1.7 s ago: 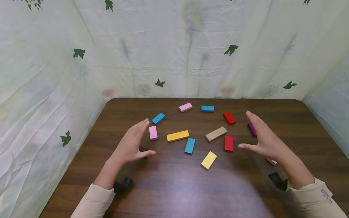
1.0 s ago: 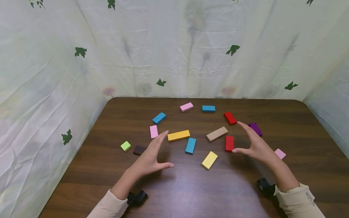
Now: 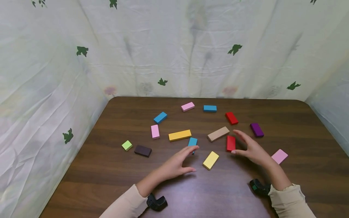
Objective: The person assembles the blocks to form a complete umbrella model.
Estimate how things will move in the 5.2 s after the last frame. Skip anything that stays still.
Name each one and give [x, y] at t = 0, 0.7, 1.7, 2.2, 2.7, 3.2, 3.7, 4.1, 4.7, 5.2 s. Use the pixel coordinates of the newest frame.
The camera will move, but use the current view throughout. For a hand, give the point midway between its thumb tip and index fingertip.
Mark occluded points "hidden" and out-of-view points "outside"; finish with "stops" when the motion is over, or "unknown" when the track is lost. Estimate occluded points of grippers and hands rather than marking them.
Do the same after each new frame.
light yellow block: [210, 160] [210, 160] [210, 161] [209, 163] [206, 168] [206, 172] stops
red block: [231, 144] [231, 144] [231, 144] [230, 144] [225, 146] [219, 149] [213, 152] [210, 152] [207, 152] [206, 153]
left hand: [192, 158] [201, 159] [207, 160] [207, 162] [204, 168] [204, 172] [203, 171] [200, 168] stops
right hand: [227, 141] [226, 143] [227, 143] [226, 143] [220, 145] [214, 149] [208, 152] [205, 153] [202, 151] [202, 152]

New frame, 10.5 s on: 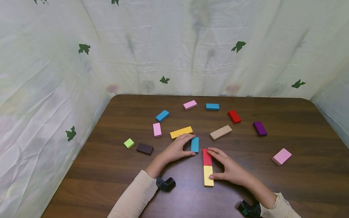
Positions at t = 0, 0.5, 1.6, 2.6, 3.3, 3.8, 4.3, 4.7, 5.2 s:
blue block: [195, 145] [196, 142] [205, 142] [206, 142] hidden hidden [206, 141] stops
left hand: [190, 144] [191, 139] [199, 139] [199, 139] unknown

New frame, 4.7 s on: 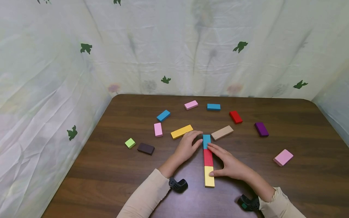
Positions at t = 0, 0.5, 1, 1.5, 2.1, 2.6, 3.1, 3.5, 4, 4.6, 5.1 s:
long orange-yellow block: [182, 131] [182, 131] [183, 131] [183, 132] [190, 128] [194, 129] stops
left hand: [198, 136] [189, 130] [183, 130] [182, 130] [189, 127] [194, 129] [195, 130] [195, 131] [195, 131] [197, 132] [197, 135]

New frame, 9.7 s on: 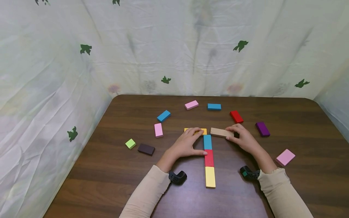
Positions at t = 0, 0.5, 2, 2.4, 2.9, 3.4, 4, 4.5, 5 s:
right hand: [221, 134] [218, 132] [217, 132] [217, 132] [216, 132] [220, 128] [240, 118] [257, 119] [258, 123]

